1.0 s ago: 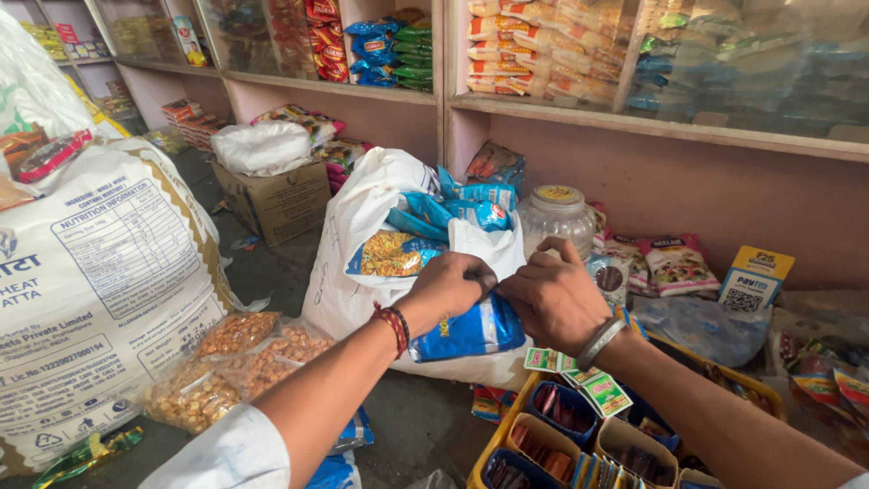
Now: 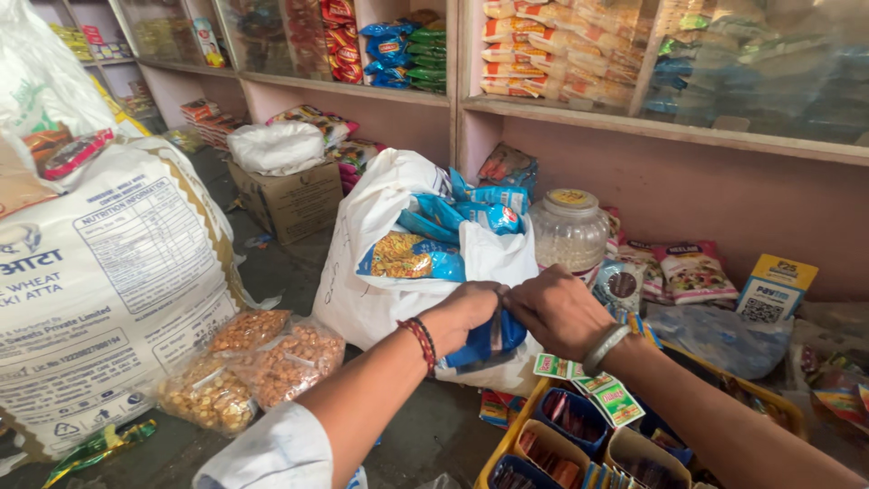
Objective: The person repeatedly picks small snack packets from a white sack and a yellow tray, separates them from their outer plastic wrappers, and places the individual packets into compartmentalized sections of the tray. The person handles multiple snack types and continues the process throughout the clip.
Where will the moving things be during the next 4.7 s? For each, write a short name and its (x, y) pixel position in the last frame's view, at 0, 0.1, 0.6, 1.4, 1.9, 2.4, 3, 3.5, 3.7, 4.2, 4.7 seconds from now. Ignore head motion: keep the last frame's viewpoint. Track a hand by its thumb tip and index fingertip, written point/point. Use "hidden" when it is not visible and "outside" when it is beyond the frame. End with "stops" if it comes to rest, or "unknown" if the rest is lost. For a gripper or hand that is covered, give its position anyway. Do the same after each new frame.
blue plastic outer wrapper: (489, 338) (487, 343) (510, 307) (507, 313) (506, 352) (563, 285) (518, 299) (503, 292) (473, 329) hidden hidden
long strip of purple and silver sachets: hidden hidden hidden hidden hidden hidden (503, 283) (469, 265) (430, 236) (450, 278) (519, 276)
left hand: (501, 295)/(515, 306) (501, 294)/(515, 304) (510, 275)/(508, 270) (516, 287)/(491, 270) (519, 300)/(516, 294) (606, 359)/(589, 351) (496, 309)/(505, 259) (480, 271)/(456, 235) (430, 233)/(423, 223) (464, 249)/(464, 248) (494, 279)/(491, 272)
right hand: (508, 306)/(520, 309) (512, 313)/(509, 305) (525, 273)/(531, 274) (524, 272)/(522, 271) (524, 286)/(519, 287) (596, 242)/(584, 254) (538, 240)/(528, 260) (526, 246)/(515, 261) (513, 284)/(503, 299) (474, 269)/(470, 260) (538, 258)/(532, 267)

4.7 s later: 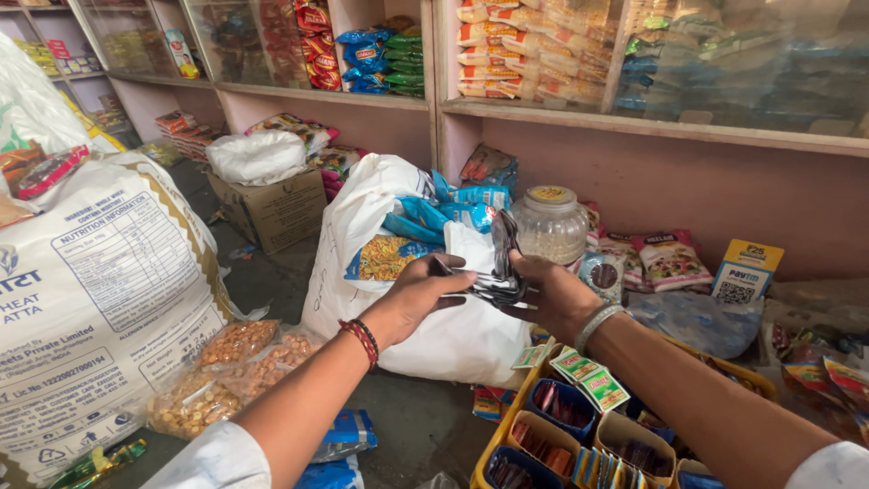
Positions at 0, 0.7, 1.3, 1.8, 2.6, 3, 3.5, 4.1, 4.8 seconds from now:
long strip of purple and silver sachets: (497, 272) (462, 276) (394, 331) (441, 286) (392, 331) (403, 380) (453, 358) (453, 343) (438, 313)
left hand: (472, 276)/(470, 269) (409, 229)/(405, 242) (450, 210)/(438, 200) (453, 321)/(446, 299) (328, 339)/(315, 334) (359, 310)/(340, 316) (412, 262)/(411, 278) (420, 297)/(430, 217) (437, 143)/(460, 168)
right hand: (515, 253)/(509, 262) (505, 264)/(501, 273) (415, 272)/(425, 254) (612, 93)/(588, 105) (620, 160)/(615, 163) (422, 312)/(449, 276) (387, 318)/(391, 281) (444, 252)/(443, 240) (450, 197)/(456, 204)

